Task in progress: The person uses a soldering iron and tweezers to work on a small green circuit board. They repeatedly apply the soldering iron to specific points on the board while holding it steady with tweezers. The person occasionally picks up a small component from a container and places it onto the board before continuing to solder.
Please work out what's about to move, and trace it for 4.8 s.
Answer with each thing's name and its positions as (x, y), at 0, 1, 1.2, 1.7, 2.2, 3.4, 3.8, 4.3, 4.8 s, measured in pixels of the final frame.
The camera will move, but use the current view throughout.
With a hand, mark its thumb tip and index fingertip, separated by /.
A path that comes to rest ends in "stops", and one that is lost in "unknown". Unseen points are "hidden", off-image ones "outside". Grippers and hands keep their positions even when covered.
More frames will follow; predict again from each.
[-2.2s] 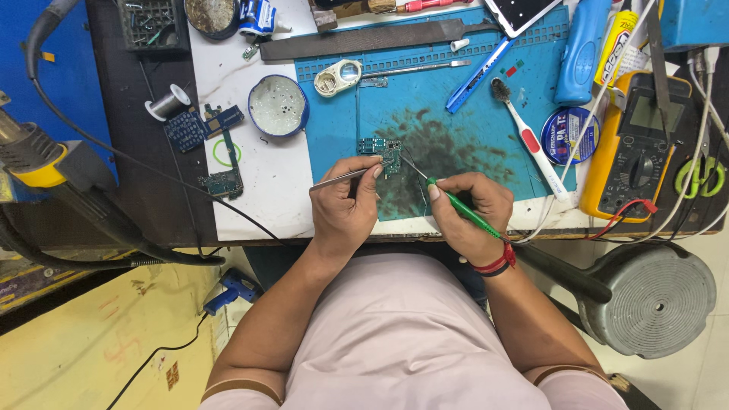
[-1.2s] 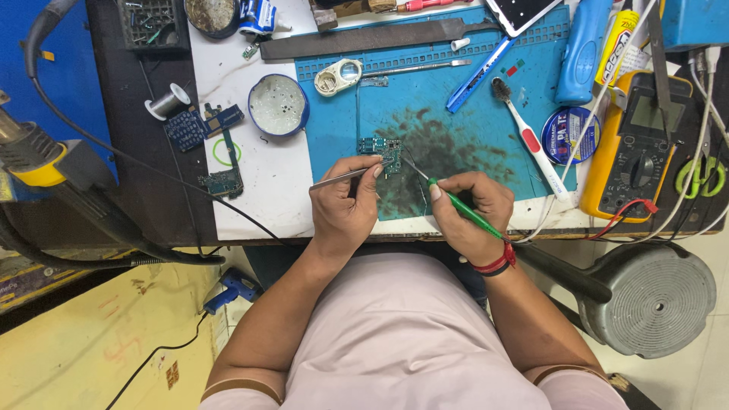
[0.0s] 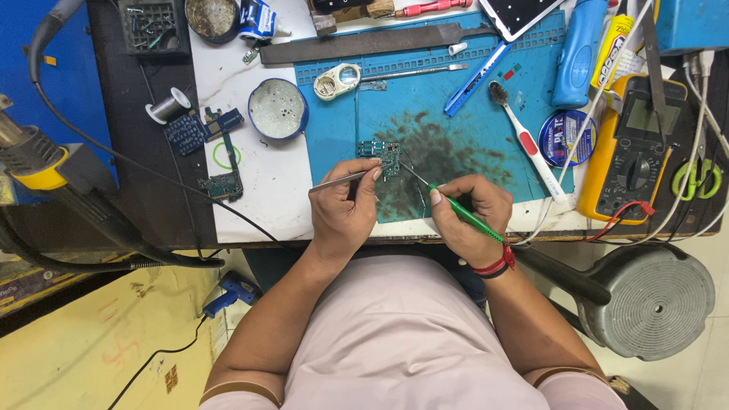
green-handled soldering iron: (456, 206) (454, 205) (454, 203) (459, 203) (460, 206) (417, 205) (438, 229) (435, 230) (433, 232)
metal tweezers: (345, 179) (345, 178) (345, 179) (345, 177) (340, 179) (302, 189) (326, 199) (333, 202) (332, 203)
small green circuit board: (380, 154) (380, 153) (380, 153) (381, 155) (382, 161) (375, 168) (370, 157) (376, 156) (376, 156)
left hand: (378, 168)/(376, 162) (378, 168)/(376, 162) (378, 168)/(376, 162) (378, 168)/(377, 162) (375, 175)/(373, 166) (334, 182)/(332, 173) (359, 190)/(357, 182) stops
right hand: (435, 190)/(444, 191) (434, 188)/(442, 188) (434, 188)/(441, 188) (441, 187)/(447, 185) (437, 188)/(440, 173) (386, 200)/(401, 160) (423, 216)/(425, 205) (418, 218)/(426, 215) (417, 218)/(426, 215)

